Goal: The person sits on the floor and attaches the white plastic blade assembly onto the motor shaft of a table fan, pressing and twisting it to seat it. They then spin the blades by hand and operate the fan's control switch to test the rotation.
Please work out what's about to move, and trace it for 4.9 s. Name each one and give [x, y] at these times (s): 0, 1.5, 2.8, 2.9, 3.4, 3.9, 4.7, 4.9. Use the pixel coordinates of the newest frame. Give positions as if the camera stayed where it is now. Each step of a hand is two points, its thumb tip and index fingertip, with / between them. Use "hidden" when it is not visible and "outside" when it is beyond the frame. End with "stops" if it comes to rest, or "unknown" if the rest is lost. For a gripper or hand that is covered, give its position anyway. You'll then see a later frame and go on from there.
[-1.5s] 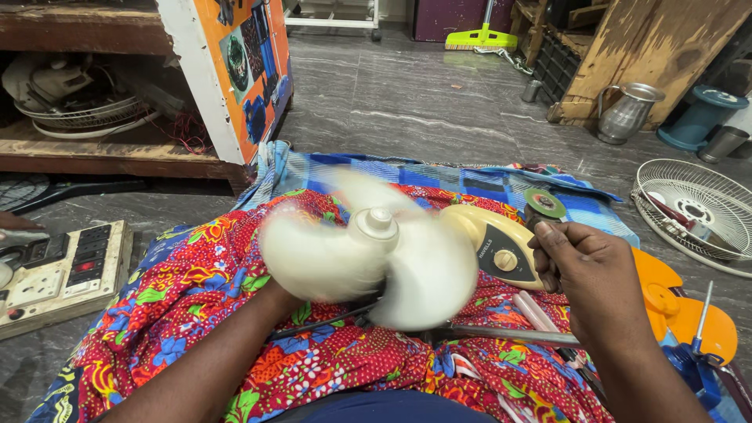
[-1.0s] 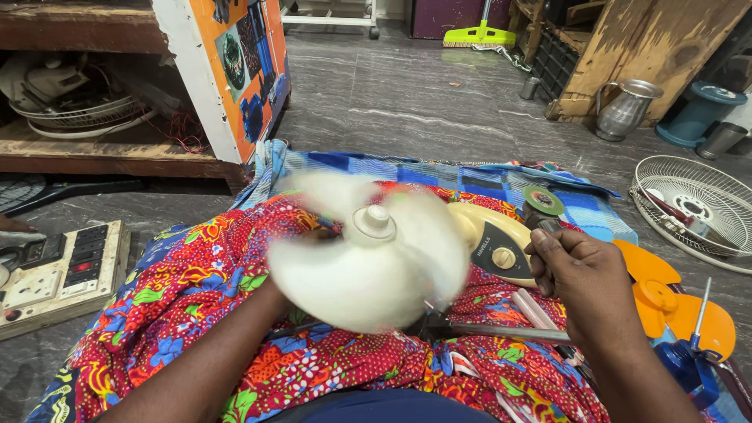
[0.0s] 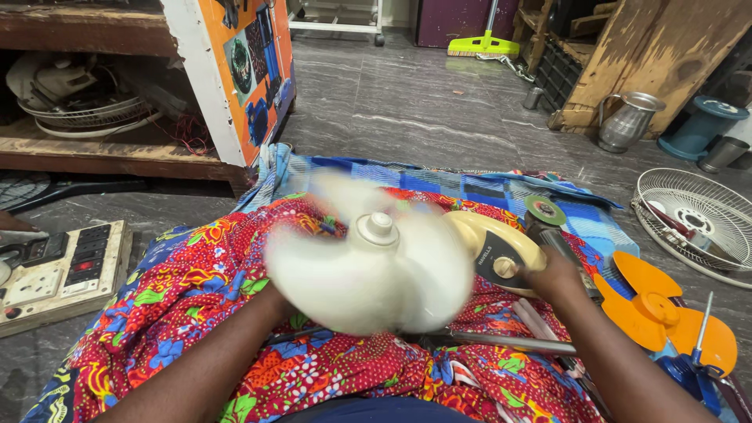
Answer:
right hand: [516, 268]/[540, 250] [490, 210]/[494, 184] [406, 235]/[386, 210] stops

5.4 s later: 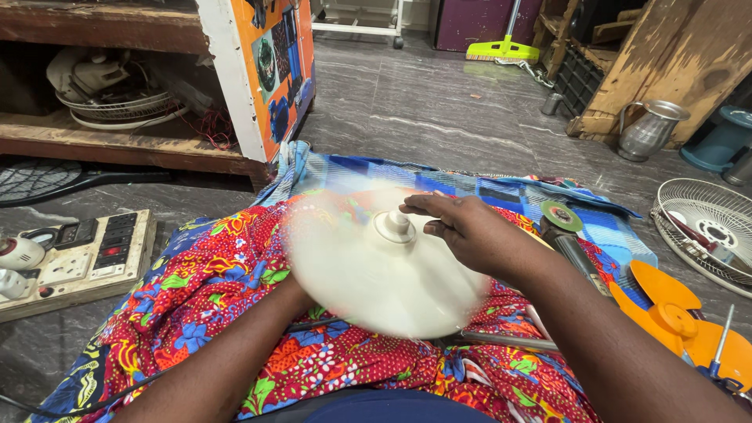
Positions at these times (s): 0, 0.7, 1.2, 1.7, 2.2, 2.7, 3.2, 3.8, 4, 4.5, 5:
right hand: [423, 230]/[403, 206] [423, 228]/[403, 204] [421, 231]/[401, 209] [420, 229]/[401, 208] [422, 228]/[405, 207] [420, 228]/[403, 204] [419, 230]/[402, 208] [429, 225]/[423, 187] [446, 219]/[437, 189] [430, 229]/[411, 203] [424, 229]/[408, 207]

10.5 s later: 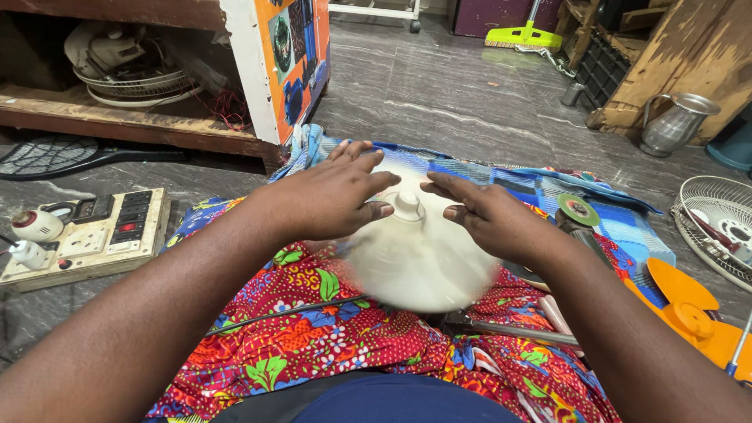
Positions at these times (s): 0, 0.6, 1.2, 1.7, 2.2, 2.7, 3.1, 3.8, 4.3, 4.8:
white three-blade fan propeller: [407, 228] [407, 228] [407, 228] [406, 226] [406, 224] [405, 233] [402, 229] [391, 234] [392, 230] [392, 228]
cream table fan body with control knob and motor: [526, 270] [526, 270] [526, 270] [526, 270] [526, 270] [526, 270] [518, 243] [546, 268] [554, 292] [557, 243]
left hand: [388, 216]/[396, 177] [403, 220]/[409, 194] [404, 221]/[398, 202] [398, 225]/[393, 200] [387, 239]/[369, 214] [384, 226]/[381, 197] [436, 229]/[404, 184] [415, 232]/[390, 199] [408, 203]/[392, 198] [402, 197]/[384, 197]
right hand: [443, 214]/[424, 177] [434, 218]/[418, 189] [434, 217]/[418, 189] [430, 233]/[420, 194] [441, 247]/[433, 209] [436, 264]/[447, 237] [511, 229]/[532, 210] [565, 280]/[591, 243] [578, 288]/[581, 274] [572, 280]/[614, 251]

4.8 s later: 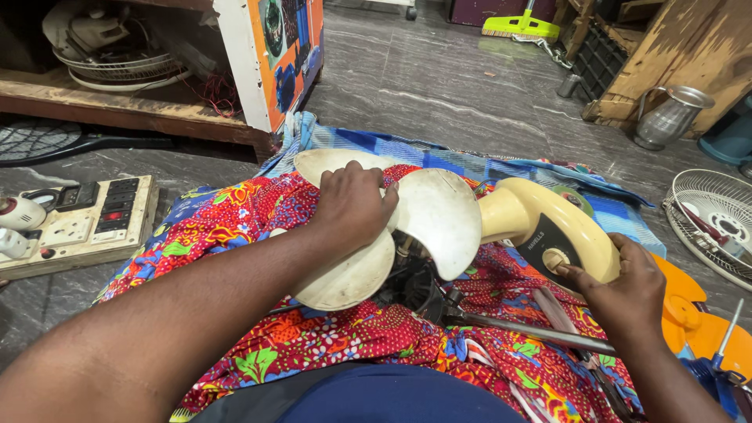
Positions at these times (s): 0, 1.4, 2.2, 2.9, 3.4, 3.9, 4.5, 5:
white three-blade fan propeller: [383, 219] [375, 218] [377, 217] [403, 231] [409, 229] [432, 244] [427, 226] [434, 220]
cream table fan body with control knob and motor: [549, 235] [546, 283] [553, 281] [598, 281] [612, 272] [649, 284] [628, 282] [597, 279]
left hand: [395, 188]/[376, 187] [396, 175]/[363, 185] [401, 196]/[378, 186] [408, 191]/[403, 194] [432, 197]/[414, 193] [457, 215]/[438, 215] [432, 187]/[437, 190] [441, 187]/[444, 190]
right hand: [562, 272]/[605, 244] [579, 280]/[586, 248] [593, 260]/[597, 244] [648, 247]/[646, 234] [657, 224]/[665, 219] [692, 236]/[705, 229] [692, 236]/[683, 233] [631, 231]/[677, 219]

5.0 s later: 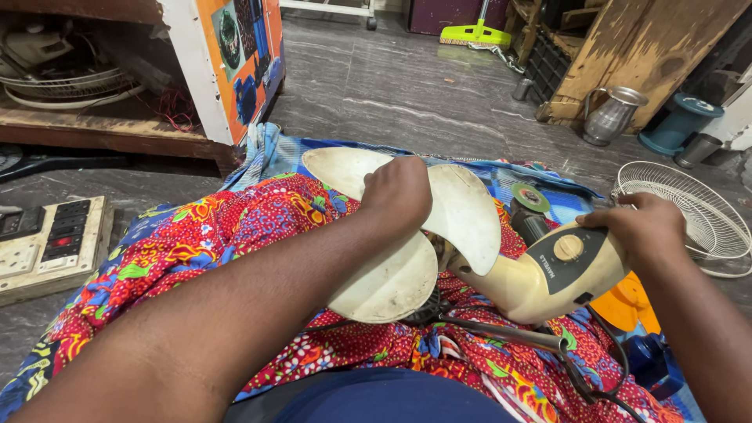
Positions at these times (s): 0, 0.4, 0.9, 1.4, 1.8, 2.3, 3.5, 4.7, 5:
white three-blade fan propeller: [405, 223] [398, 226] [398, 230] [405, 235] [402, 236] [405, 236] [395, 234] stops
left hand: [411, 190]/[413, 193] [436, 225]/[412, 204] [443, 214]/[415, 197] [388, 246]/[430, 223] [411, 246]/[420, 195] [392, 248]/[428, 233] [410, 234]/[440, 203] [401, 222]/[392, 202] [401, 230]/[414, 234]
right hand: [587, 221]/[625, 208] [583, 214]/[605, 210] [580, 218]/[601, 214] [578, 222]/[600, 219] stops

